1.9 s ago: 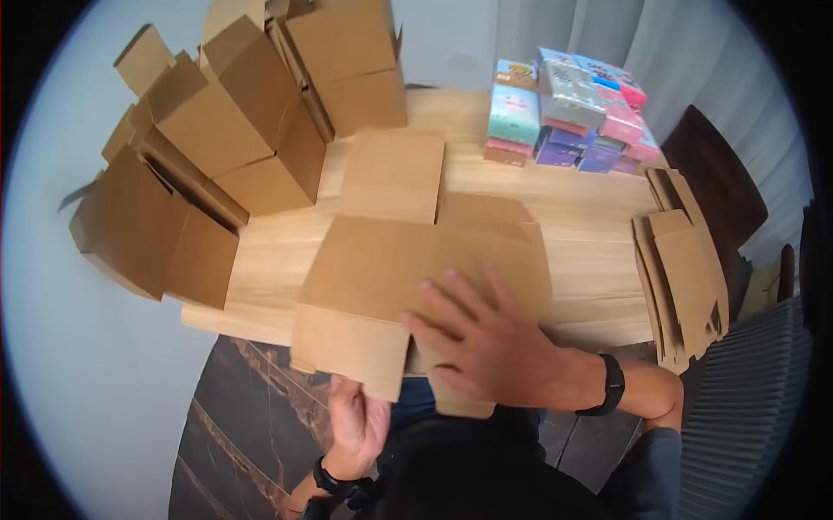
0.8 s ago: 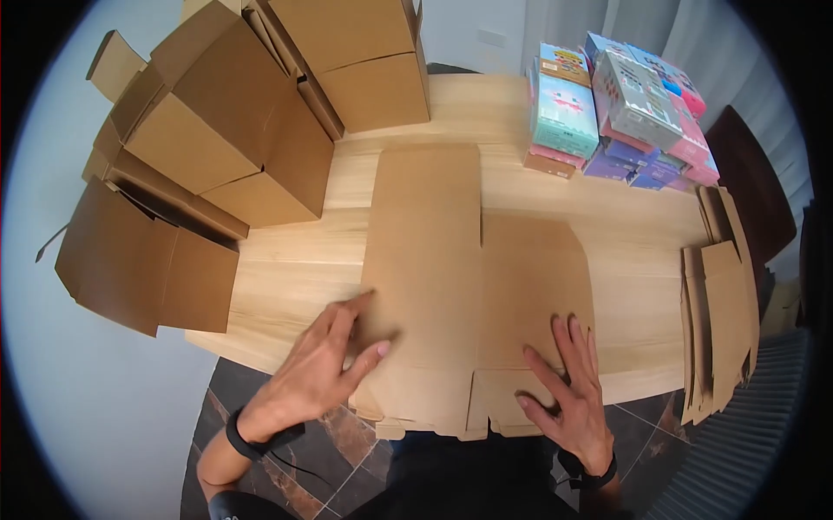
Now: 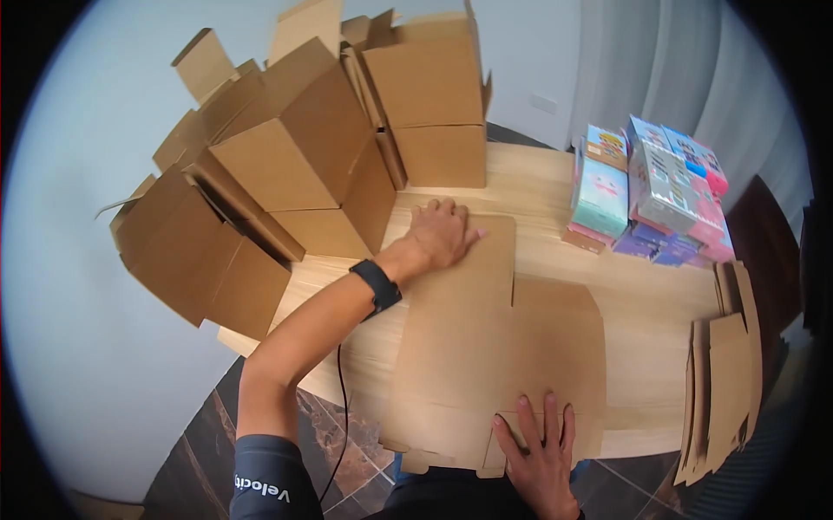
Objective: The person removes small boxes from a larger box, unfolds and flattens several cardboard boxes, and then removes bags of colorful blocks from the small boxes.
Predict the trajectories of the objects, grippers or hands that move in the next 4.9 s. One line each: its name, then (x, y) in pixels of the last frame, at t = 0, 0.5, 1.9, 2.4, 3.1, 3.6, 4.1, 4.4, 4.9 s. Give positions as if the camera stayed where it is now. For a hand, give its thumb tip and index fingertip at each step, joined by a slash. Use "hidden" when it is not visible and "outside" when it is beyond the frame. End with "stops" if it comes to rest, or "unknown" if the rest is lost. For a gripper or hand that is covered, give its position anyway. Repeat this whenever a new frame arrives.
large brown cardboard box: (169, 247) (169, 247) (644, 47) (508, 372) (521, 390) (512, 406) (500, 448) (476, 424) (511, 453)
left hand: (483, 234)/(464, 214) (157, 210)/(123, 189) (207, 99)/(215, 116) (440, 343)/(453, 337) (494, 358)/(537, 320) (470, 359)/(478, 331) (415, 362)/(485, 342) (409, 377)/(500, 304) (372, 425)/(441, 388)
right hand: (512, 442)/(499, 419) (549, 494)/(570, 455) unknown

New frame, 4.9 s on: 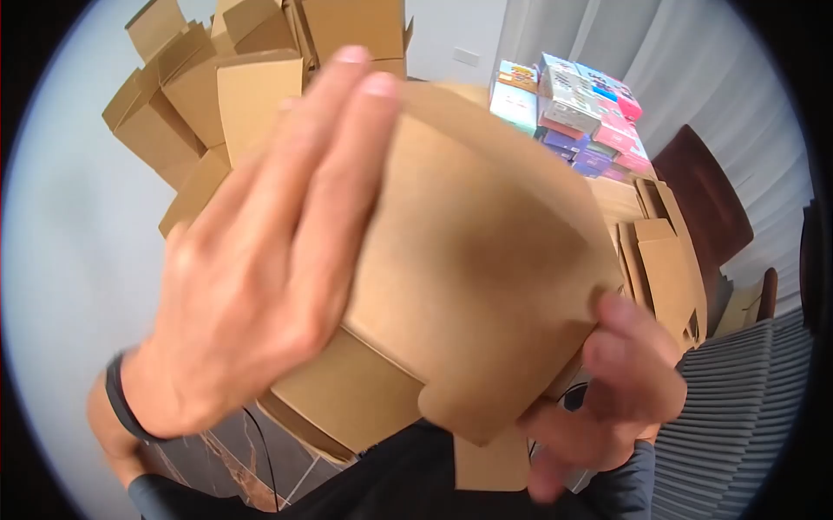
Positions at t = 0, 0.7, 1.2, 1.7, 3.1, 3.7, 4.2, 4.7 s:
large brown cardboard box: (456, 266) (441, 283) (448, 288) (540, 174) (424, 257) (393, 174) stops
large brown cardboard box: (208, 188) (208, 188) (208, 188) (208, 188) (208, 188) (96, 251) (470, 268) (426, 258)
left hand: (326, 213)/(381, 110) (434, 371)/(447, 331) (461, 408)/(468, 346) (324, 426)/(403, 135) (334, 305)/(288, 245) (59, 358)/(77, 326) (359, 262)/(376, 260) (438, 246)/(425, 255)
right hand: (497, 459)/(532, 393) (519, 367)/(547, 337) (535, 368)/(535, 342) (603, 457)/(598, 385) (514, 300)/(527, 259) (542, 329)/(552, 276) (525, 355)/(489, 285) (473, 343)/(493, 309)

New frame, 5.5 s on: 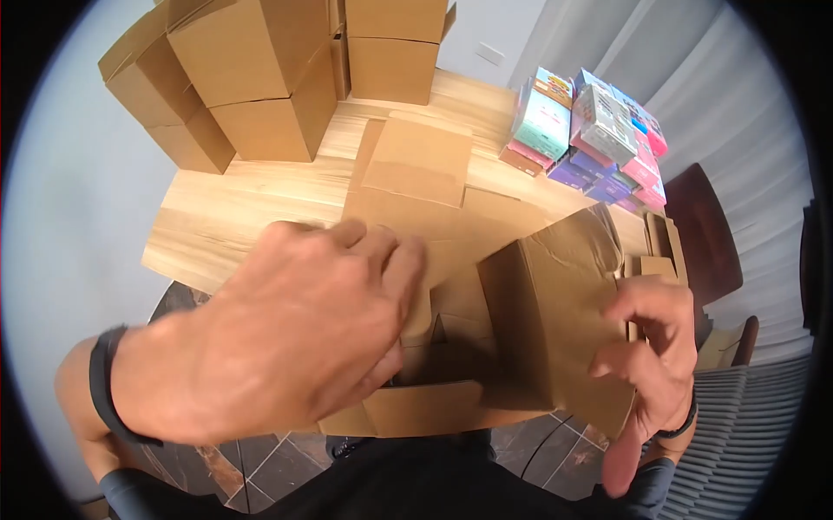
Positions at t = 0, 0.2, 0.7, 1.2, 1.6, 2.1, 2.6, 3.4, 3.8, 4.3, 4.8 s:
large brown cardboard box: (469, 325) (462, 333) (358, 229) (437, 283) (439, 274) (423, 268) (426, 294) (574, 289) (687, 331) (640, 318) (634, 319)
left hand: (350, 344)/(397, 249) (340, 306)/(388, 242) (135, 317)/(202, 236) (351, 431)/(371, 416) (381, 231)/(352, 190) (442, 128)/(416, 125) (404, 172)/(398, 135) (486, 340)/(483, 286) (694, 314)/(678, 318) (640, 302)/(614, 294) (653, 316)/(662, 274)
right hand: (562, 489)/(599, 373) (555, 435)/(632, 309) (374, 482)/(404, 311) (477, 350)/(450, 318) (512, 289)/(550, 251) (506, 274)/(546, 237) (513, 304)/(554, 261) (685, 392)/(692, 370) (734, 330)/(729, 329) (688, 317)/(681, 322) (691, 319)/(685, 317)

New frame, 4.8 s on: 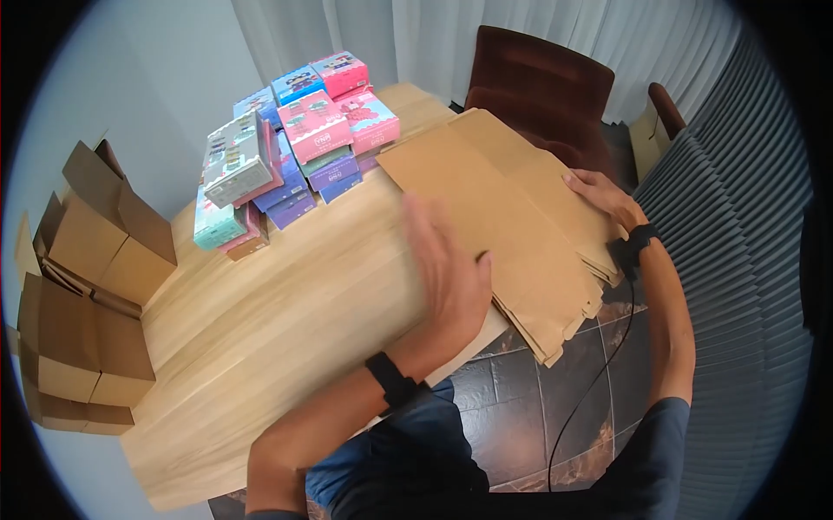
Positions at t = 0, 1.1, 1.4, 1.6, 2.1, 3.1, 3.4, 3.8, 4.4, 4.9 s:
large brown cardboard box: (514, 227) (490, 217) stops
small brown cardboard box: (63, 347) (63, 347) (63, 347) (56, 349) (213, 459) (239, 426) (221, 416) (236, 415) (206, 407) (192, 390)
left hand: (484, 245)/(444, 200) (343, 463)/(304, 405) (40, 343)/(30, 347) (29, 356)/(33, 371) (117, 433)/(131, 419) (230, 485)/(177, 417) (209, 481)/(149, 416) (178, 440)/(152, 394) (181, 467)/(132, 382) (97, 372)/(114, 364)
right hand: (563, 177)/(560, 177) (484, 406)/(474, 353) (341, 438)/(331, 424) (308, 450)/(294, 446) outside/(224, 509) (240, 459)/(227, 448) (228, 462)/(206, 444) (189, 447)/(204, 437) (179, 447)/(194, 444) (261, 509)/(272, 505)

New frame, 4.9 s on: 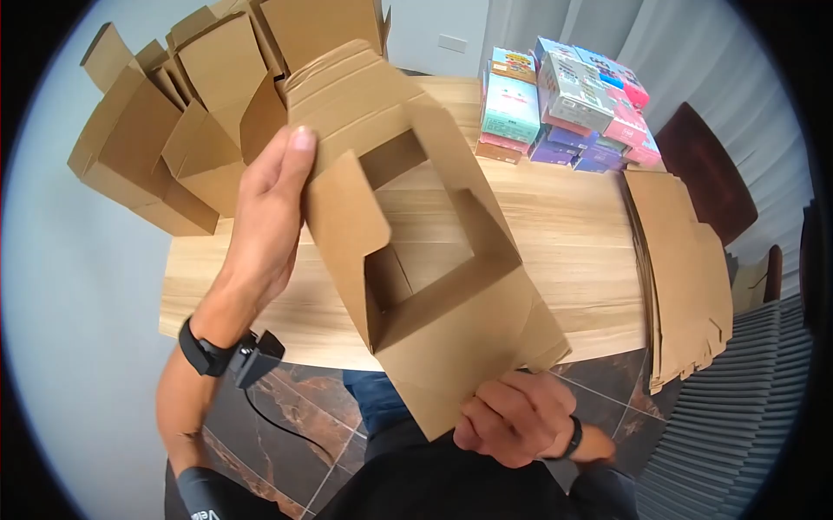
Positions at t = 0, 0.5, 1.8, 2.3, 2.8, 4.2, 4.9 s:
small brown cardboard box: (423, 240) (465, 286) (443, 274) (423, 266) (421, 293) (394, 288) (375, 265)
left hand: (324, 138)/(345, 149) (408, 258)/(421, 203) (427, 354)/(450, 304) (333, 209)/(330, 203) (344, 215)/(351, 202) (182, 259)/(199, 269) (272, 253)/(284, 224)
right hand: (457, 410)/(480, 408) (489, 349)/(553, 186) (553, 318)/(550, 277) (481, 348)/(493, 272) (464, 400)/(476, 305) (474, 400)/(470, 360) (488, 289)/(476, 271)

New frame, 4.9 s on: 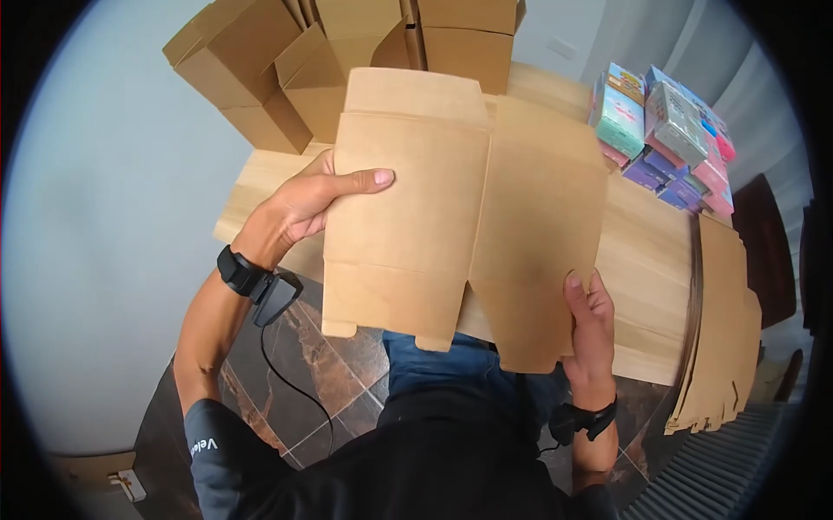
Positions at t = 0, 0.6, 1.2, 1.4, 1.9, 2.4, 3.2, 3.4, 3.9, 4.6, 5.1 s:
small brown cardboard box: (471, 221) (501, 258) (472, 293) (492, 259) (504, 261) (502, 258) (504, 251) stops
small brown cardboard box: (325, 84) (325, 84) (325, 84) (325, 84) (325, 84) (325, 84) (363, 73) (308, 23) (459, 230) (494, 256) (475, 257)
left hand: (389, 173)/(400, 153) (444, 228)/(451, 171) (494, 228)/(483, 201) (414, 194)/(401, 204) (487, 267)/(510, 224) (465, 235)/(470, 183) (353, 69)/(333, 70) (207, 33)/(218, 40) (349, 194)/(331, 175) (465, 302)/(491, 170) (388, 181)/(388, 138)
right hand: (575, 272)/(563, 254) (580, 292)/(600, 259) (594, 202)/(578, 155) (586, 309)/(620, 255) (559, 312)/(573, 270) (584, 292)/(595, 258) (631, 296)/(628, 280) (639, 304)/(637, 283) (569, 370)/(553, 337) (528, 290)/(536, 269) (507, 298)/(500, 274)

